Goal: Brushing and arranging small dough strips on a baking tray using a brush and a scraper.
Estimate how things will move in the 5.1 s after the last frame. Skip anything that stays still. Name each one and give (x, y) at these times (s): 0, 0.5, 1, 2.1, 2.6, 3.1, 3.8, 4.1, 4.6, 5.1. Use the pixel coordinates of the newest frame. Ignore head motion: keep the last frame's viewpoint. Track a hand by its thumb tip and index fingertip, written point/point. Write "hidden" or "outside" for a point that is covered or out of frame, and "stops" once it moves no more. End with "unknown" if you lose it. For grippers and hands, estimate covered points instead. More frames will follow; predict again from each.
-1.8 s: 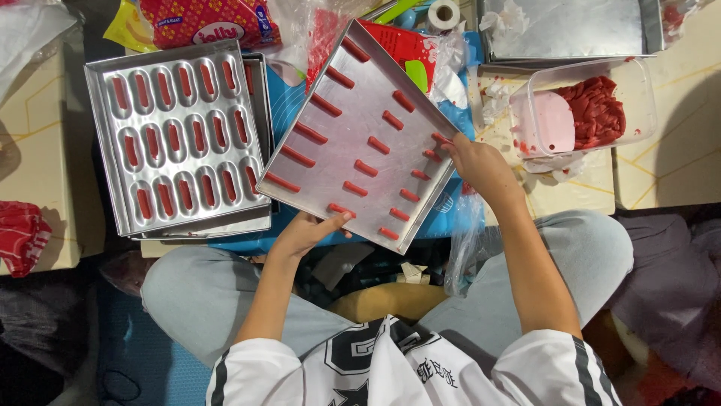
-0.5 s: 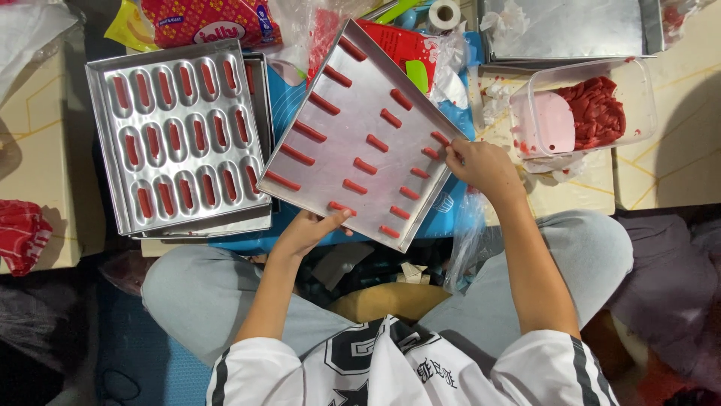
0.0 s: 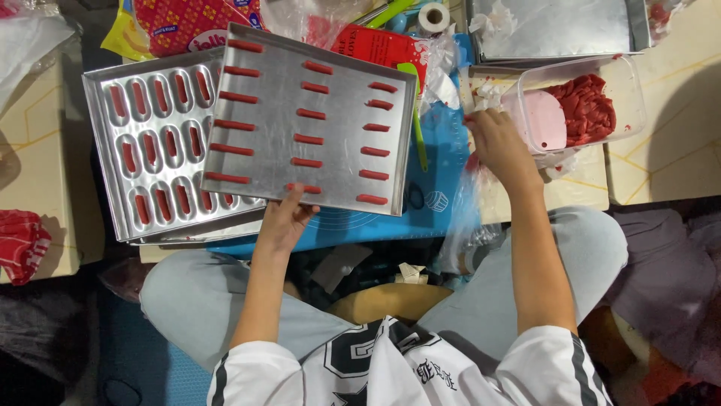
flat metal baking tray with red dough strips: (311, 124) (274, 112) (285, 115) (319, 123) (309, 120) (305, 121) (294, 119) (287, 118) (292, 118) (314, 122)
green silicone spatula: (416, 113) (413, 108) (425, 118) (482, 141) (474, 152) (460, 163) (459, 170) (451, 168) (457, 171) (457, 155)
clear piping bag with red dough: (467, 197) (463, 180) stops
left hand: (299, 187)/(304, 181) (265, 183)/(265, 181) (290, 185)/(299, 188) (329, 215)/(329, 192) (321, 208)/(319, 197) (321, 209)/(320, 197) (315, 206)/(313, 188) (311, 202)/(312, 195) (315, 203)/(315, 189) (327, 213)/(326, 189)
right hand: (469, 122)/(468, 120) (416, 157)/(419, 137) (433, 154)/(431, 146) (573, 147)/(554, 140) (560, 155)/(539, 151) (536, 182)/(522, 165) (539, 178)/(523, 170) (530, 179)/(516, 169) (525, 181)/(519, 172) (519, 175)/(522, 165)

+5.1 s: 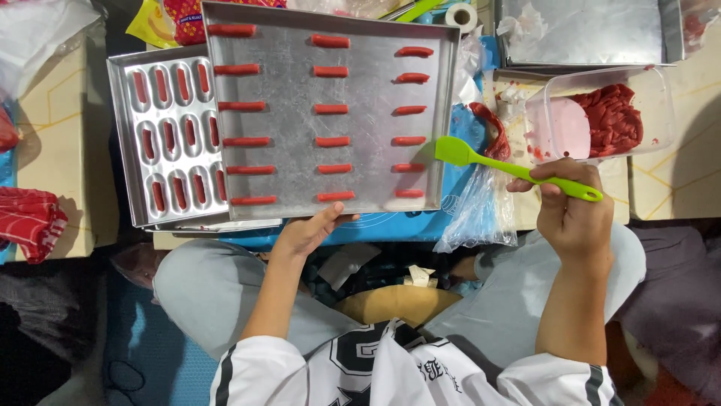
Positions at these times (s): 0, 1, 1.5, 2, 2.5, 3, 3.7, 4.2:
flat metal baking tray with red dough strips: (331, 117) (357, 125) (365, 131) (376, 139) stops
green silicone spatula: (517, 171) (532, 165) (523, 167) (542, 157) (540, 164) (534, 166) (551, 153) (553, 157)
left hand: (340, 210)/(340, 186) (350, 218)/(348, 198) (355, 223)/(355, 222) (355, 229)/(343, 212) (354, 228)/(345, 218) stops
right hand: (542, 184)/(545, 174) (562, 167)/(565, 163) (552, 170)/(555, 166) (572, 164)/(579, 158) (567, 169)/(579, 162) (559, 170)/(581, 169) (584, 160)/(588, 155) (586, 170)/(594, 162)

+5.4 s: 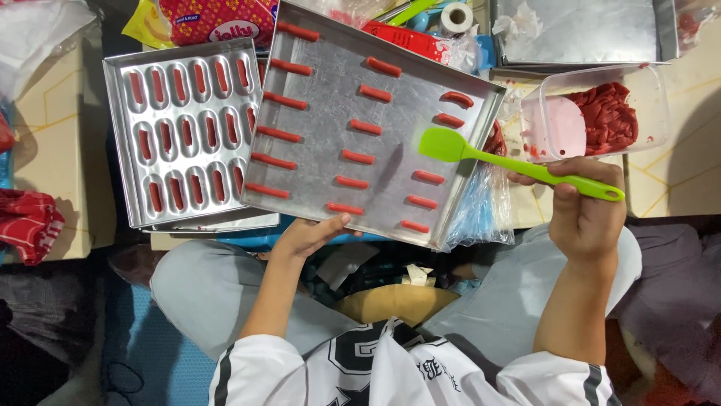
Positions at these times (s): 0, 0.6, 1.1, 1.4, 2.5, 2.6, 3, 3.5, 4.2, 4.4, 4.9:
flat metal baking tray with red dough strips: (365, 132) (352, 124) (342, 122) (340, 124) (322, 165) (274, 147) (191, 130) (196, 144) (204, 148) stops
green silicone spatula: (518, 166) (496, 172) (487, 194) (502, 189) (543, 131) (542, 130) (519, 134) (507, 139) (548, 136) (558, 155) (556, 195)
left hand: (346, 223)/(349, 194) (342, 216)/(343, 187) (331, 204)/(336, 190) (326, 202)/(332, 189) (229, 144)/(236, 138) (178, 118)/(190, 116) (95, 103)/(112, 108) (106, 113)/(115, 109) (318, 232)/(330, 221) (403, 238)/(407, 223) (463, 253)/(471, 214)
right hand: (561, 187)/(561, 171) (533, 185)/(534, 170) (534, 198)/(529, 186) (573, 193)/(556, 177) (610, 125)/(596, 122) (609, 125)/(597, 124) (584, 127)/(569, 127) (573, 132)/(557, 132) (602, 167)/(591, 163) (585, 194)/(581, 188) (528, 214)/(522, 210)

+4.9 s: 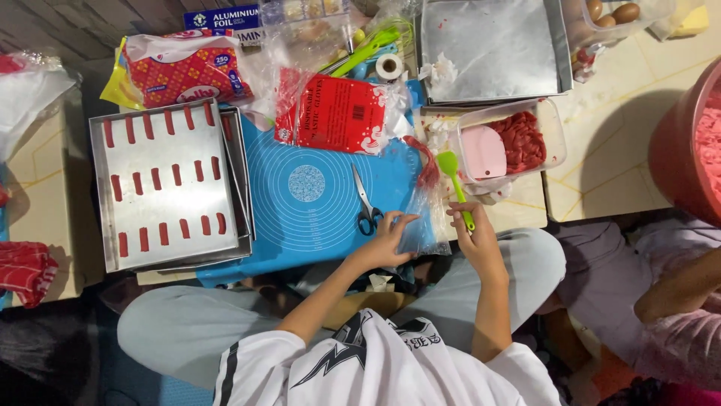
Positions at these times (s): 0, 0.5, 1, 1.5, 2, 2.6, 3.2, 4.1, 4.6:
green silicone spatula: (457, 189) (458, 162) (447, 150) (439, 147) (428, 175) (424, 195) stops
clear piping bag with red dough: (426, 200) (433, 200) (430, 180) (419, 176) (334, 201) (299, 222) (326, 180) (337, 193) (337, 193)
black-handled scissors: (365, 205) (365, 205) (365, 205) (365, 205) (365, 205) (363, 171) (409, 170) stops
left hand: (415, 254)/(417, 217) (405, 238)/(409, 217) (403, 222)/(406, 207) (390, 211)/(395, 198) (319, 201)/(325, 194) (282, 219)/(284, 215) (299, 190)/(298, 181) (307, 234)/(300, 222) (311, 238)/(310, 227)
right hand: (458, 211)/(454, 208) (456, 212)/(456, 204) (452, 221)/(446, 196) (444, 202)/(441, 189) (419, 211)/(417, 198) (367, 188)/(355, 175) (446, 163)/(444, 149) (478, 153)/(501, 124) (485, 152)/(495, 145)

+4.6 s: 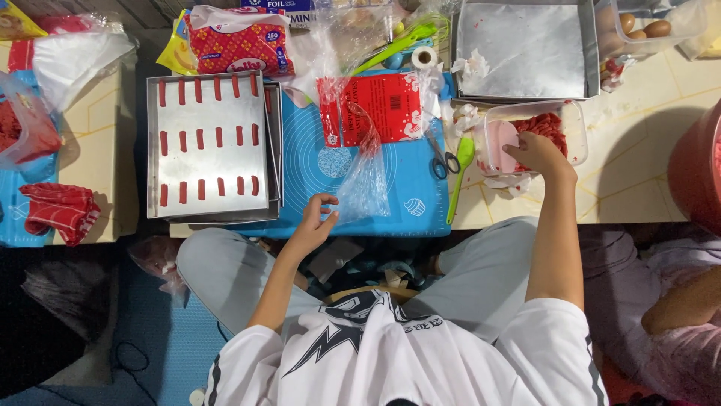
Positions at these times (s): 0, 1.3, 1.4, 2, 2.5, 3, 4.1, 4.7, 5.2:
clear piping bag with red dough: (366, 169) (365, 163) (361, 162) (367, 162) (365, 167) (366, 158) (370, 148) stops
pink plastic dough scraper: (501, 147) (402, 187) (398, 187) (387, 177) (377, 167) (358, 175) (355, 153) stops
left hand: (335, 210)/(335, 200) (355, 204)/(373, 187) (348, 205)/(364, 186) (356, 212)/(370, 195) (356, 216)/(359, 205) (361, 210)/(357, 215) (351, 195)/(352, 185) (363, 197)/(366, 187) (362, 205)/(367, 201)
right hand: (508, 149)/(519, 145) (408, 209)/(409, 169) (408, 214)/(406, 172) (386, 164)/(387, 158) (384, 174)/(380, 169) (362, 183)/(361, 179) (365, 158)/(358, 152) (365, 159)/(358, 152) (371, 159)/(360, 155)

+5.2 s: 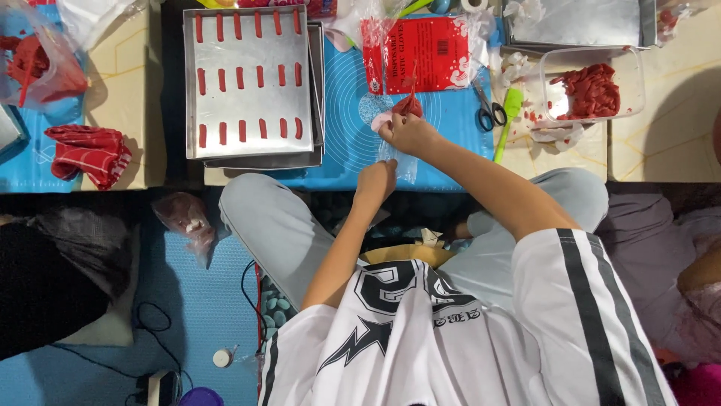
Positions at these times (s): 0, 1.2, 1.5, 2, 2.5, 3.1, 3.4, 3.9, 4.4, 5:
pink plastic dough scraper: (384, 122) (384, 120) (384, 120) (386, 119) (383, 119) (380, 119) (380, 118) (379, 117) (375, 113) (526, 77)
left hand: (388, 171)/(393, 167) (421, 158)/(392, 123) (381, 158)/(373, 133) (393, 156)/(395, 150) (390, 168)/(390, 159) (384, 188)/(383, 174) (388, 181)/(387, 178) (389, 180)/(389, 174) (384, 189)/(378, 191) (383, 189)/(383, 182)
right hand: (397, 126)/(387, 121) (409, 117)/(397, 109) (403, 128)/(392, 120) (397, 126)/(390, 119) (394, 125)/(386, 118) (392, 126)/(383, 120) (394, 128)/(382, 120) (394, 129)/(381, 119) (393, 123)/(380, 110) (557, 111)/(557, 98)

